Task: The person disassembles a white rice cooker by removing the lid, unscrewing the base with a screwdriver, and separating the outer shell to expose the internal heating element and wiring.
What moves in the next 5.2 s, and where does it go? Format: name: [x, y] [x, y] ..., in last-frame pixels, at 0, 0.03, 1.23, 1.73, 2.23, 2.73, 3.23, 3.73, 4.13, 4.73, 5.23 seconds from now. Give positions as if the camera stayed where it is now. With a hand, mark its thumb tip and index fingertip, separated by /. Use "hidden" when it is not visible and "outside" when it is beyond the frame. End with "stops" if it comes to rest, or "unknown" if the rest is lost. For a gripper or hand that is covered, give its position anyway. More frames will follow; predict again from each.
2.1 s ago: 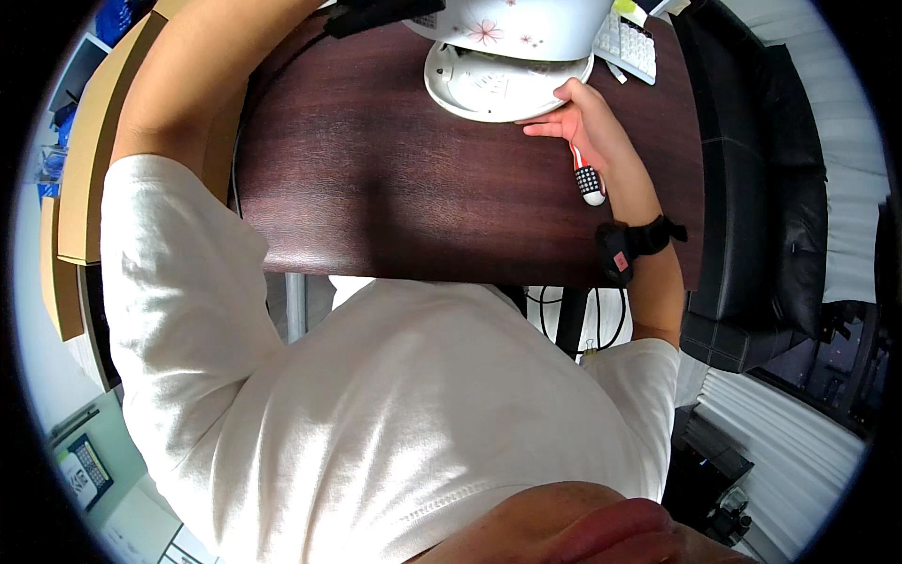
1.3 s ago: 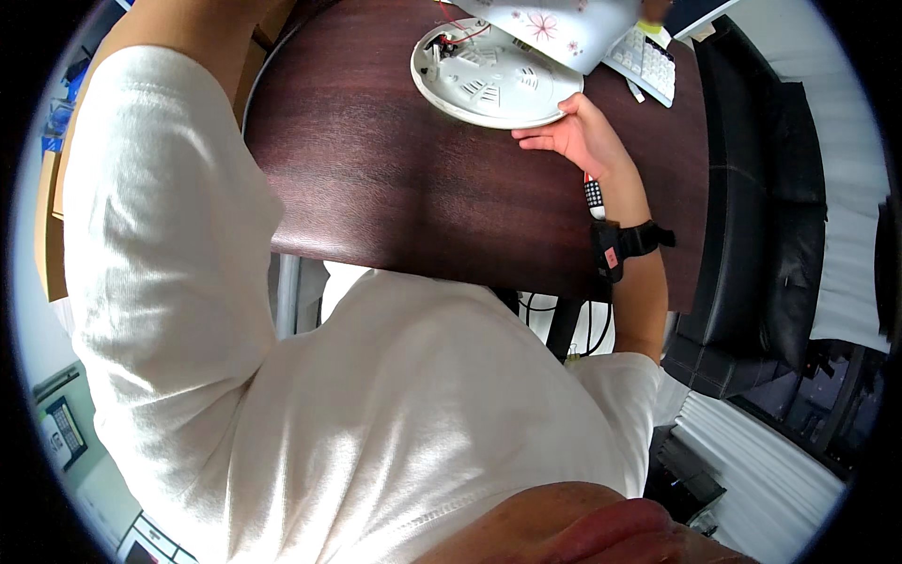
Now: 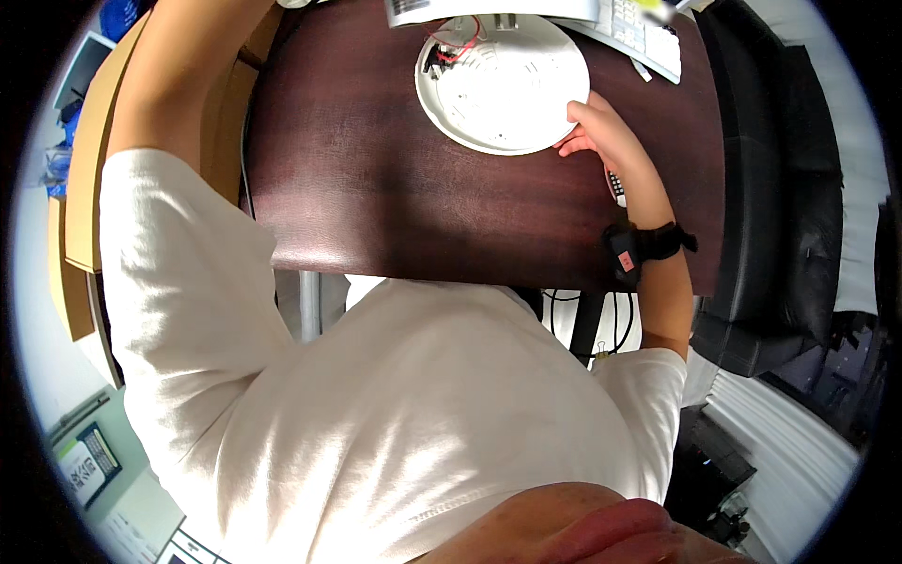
white rice cooker body with floral print: [493, 8] [492, 7] [481, 48] [512, 62] [534, 74] [507, 19] outside outside outside outside outside
left hand: outside outside outside outside [536, 8]/outside outside outside outside outside outside outside
right hand: [561, 108]/[554, 101] [561, 107]/[554, 101] outside outside outside outside [573, 10]/[560, 4] [552, 64]/[553, 53] [565, 84]/[573, 62] [569, 102]/[559, 82] [559, 99]/[565, 69]

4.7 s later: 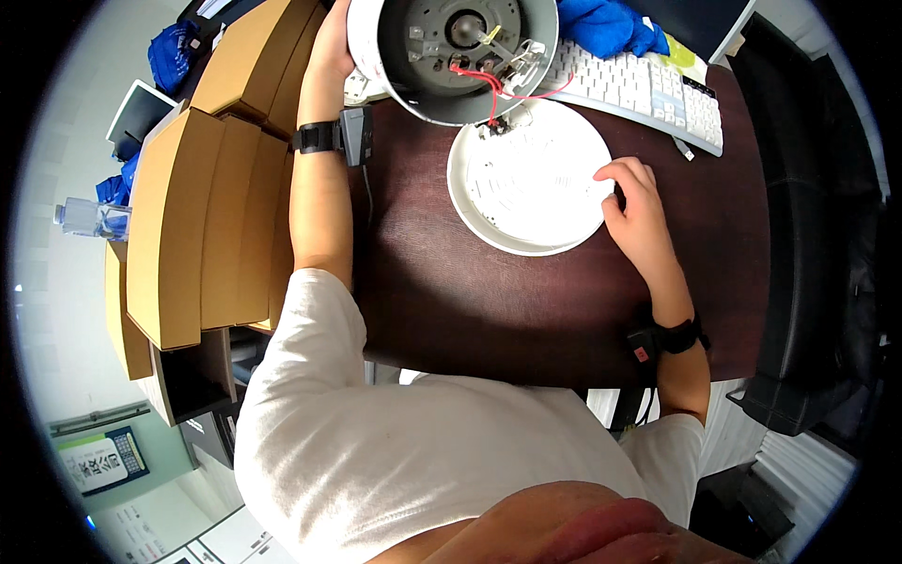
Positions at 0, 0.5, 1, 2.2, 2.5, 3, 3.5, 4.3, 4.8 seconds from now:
white rice cooker body with floral print: [451, 45] [446, 65] [452, 82] [442, 80] [446, 86] [450, 102] [458, 95] [458, 84] [459, 69]
round white plastic base cover: [530, 176] [529, 179] [531, 183] [541, 194] [543, 193] [526, 183] stops
left hand: outside [325, 7]/[357, 2] outside stops
right hand: [611, 197]/[601, 177] [601, 193]/[606, 161] [603, 192]/[610, 165] [619, 201]/[625, 179] [626, 199]/[622, 194] [622, 180]/[619, 195] [640, 169]/[649, 188] [618, 180]/[631, 200] [617, 181]/[631, 202]

